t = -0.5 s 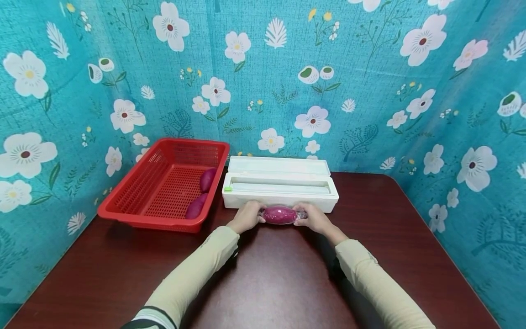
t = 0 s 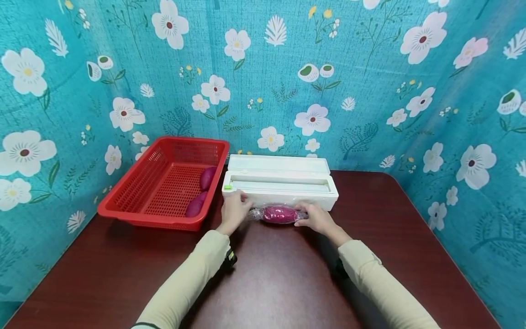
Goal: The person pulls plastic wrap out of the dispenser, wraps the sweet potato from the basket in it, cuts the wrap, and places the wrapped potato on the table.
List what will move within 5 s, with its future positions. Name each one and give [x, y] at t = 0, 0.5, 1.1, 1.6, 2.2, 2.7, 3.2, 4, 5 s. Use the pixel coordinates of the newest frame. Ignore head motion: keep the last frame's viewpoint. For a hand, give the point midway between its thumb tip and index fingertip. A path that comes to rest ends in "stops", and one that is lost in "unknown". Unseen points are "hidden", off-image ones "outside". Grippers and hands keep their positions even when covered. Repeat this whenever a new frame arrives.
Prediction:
purple sweet potato in plastic wrap: [279, 215] [279, 215] [268, 218] stops
left hand: [255, 200] [238, 194] [243, 191] [235, 192] [230, 186] [234, 191] [232, 189] stops
right hand: [299, 217] [297, 211] [273, 190] [248, 186] [238, 184] [232, 185] [229, 185] [233, 187] [244, 187]

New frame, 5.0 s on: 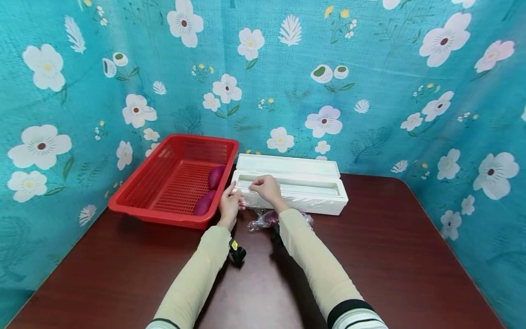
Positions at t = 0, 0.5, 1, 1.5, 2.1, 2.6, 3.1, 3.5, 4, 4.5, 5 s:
green slide cutter: hidden hidden hidden hidden hidden hidden [281, 193] [283, 194] [288, 194] [310, 194] [314, 195]
right hand: [253, 187] [256, 187] [255, 186] [261, 189] [264, 190] [281, 190] [285, 192] [288, 194] [293, 195] [314, 195] [320, 195]

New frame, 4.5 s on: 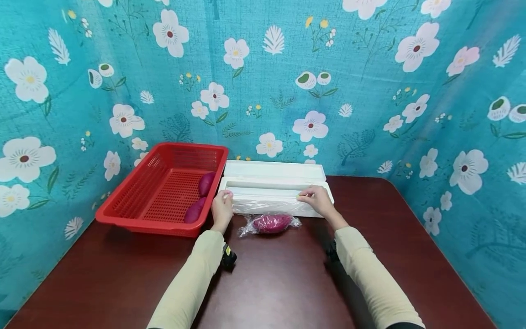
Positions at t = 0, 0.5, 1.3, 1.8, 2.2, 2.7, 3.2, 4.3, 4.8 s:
green slide cutter: [298, 196] [303, 197] [313, 198] [322, 196] [326, 197] hidden hidden [328, 198] [328, 198]
left hand: [236, 194] [236, 194] [236, 194] [236, 194] [235, 193] [236, 189] [242, 192] [268, 224] [265, 228]
right hand: [303, 197] [308, 197] [317, 198] [327, 198] [331, 198] [322, 192] [306, 206] [288, 222] [290, 223]

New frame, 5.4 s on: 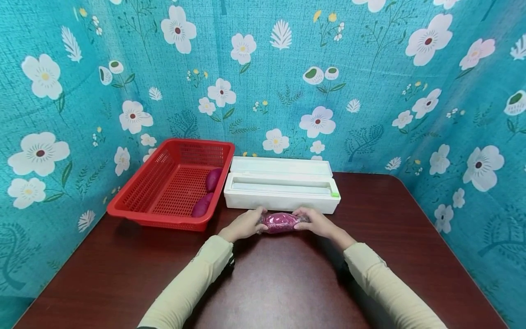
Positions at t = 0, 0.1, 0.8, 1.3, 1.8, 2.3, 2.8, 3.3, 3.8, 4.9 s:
purple sweet potato in plastic wrap: [281, 222] [281, 222] [281, 221] [281, 219] [281, 215] [283, 215] [284, 210] [285, 213] [284, 210] [282, 222]
left hand: [272, 221] [272, 221] [273, 220] [272, 220] [270, 218] [266, 217] [266, 204] [273, 221] [274, 211] [274, 227]
right hand: [297, 222] [298, 222] [299, 221] [297, 220] [300, 211] [300, 212] [302, 207] [304, 208] [303, 206] [301, 217]

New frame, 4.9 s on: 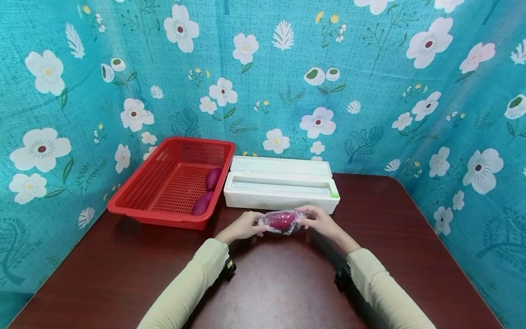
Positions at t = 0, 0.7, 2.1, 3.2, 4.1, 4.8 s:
purple sweet potato in plastic wrap: [282, 221] [287, 223] [359, 208] stops
left hand: [273, 226] [272, 215] [272, 225] [270, 216] [258, 190] [252, 186]
right hand: [301, 217] [304, 226] [373, 216] [369, 202] [323, 185] [319, 194]

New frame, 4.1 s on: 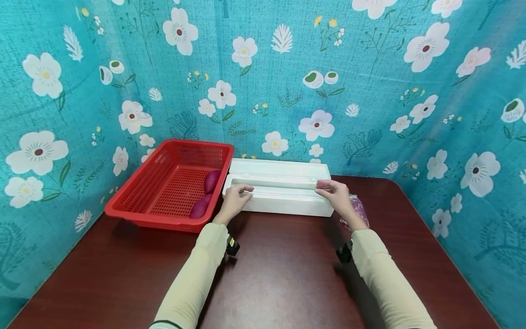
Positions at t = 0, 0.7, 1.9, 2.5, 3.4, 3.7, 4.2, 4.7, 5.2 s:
clear plastic wrap sheet: [281, 190] [279, 190] [281, 188] [281, 186] [282, 187] [281, 186] [281, 186] [282, 182] [282, 178]
left hand: [257, 192] [251, 188] [253, 183] [252, 181] [244, 178] [245, 179] [250, 181] [251, 173] [251, 165]
right hand: [322, 187] [318, 196] [321, 190] [321, 187] [321, 189] [321, 188] [322, 188] [323, 180] [324, 172]

